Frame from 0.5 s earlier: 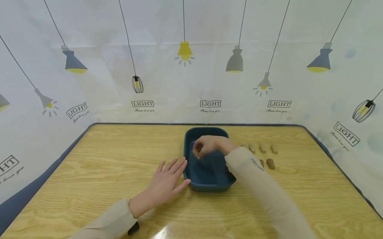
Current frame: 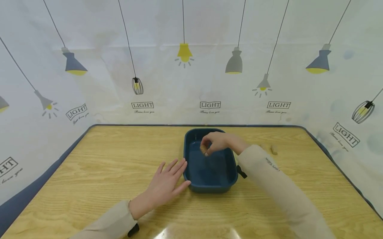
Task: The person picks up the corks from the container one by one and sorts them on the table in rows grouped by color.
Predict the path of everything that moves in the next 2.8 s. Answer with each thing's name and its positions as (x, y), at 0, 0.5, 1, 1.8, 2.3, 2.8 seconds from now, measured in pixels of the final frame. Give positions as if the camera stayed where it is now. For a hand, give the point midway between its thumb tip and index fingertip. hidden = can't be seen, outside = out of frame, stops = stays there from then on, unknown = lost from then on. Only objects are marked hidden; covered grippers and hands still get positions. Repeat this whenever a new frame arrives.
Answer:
brown cork: (204, 149) (217, 151) (234, 150) (264, 157) (278, 161) (286, 163)
right hand: (204, 150) (216, 151) (232, 151) (260, 154) (273, 159) (281, 161)

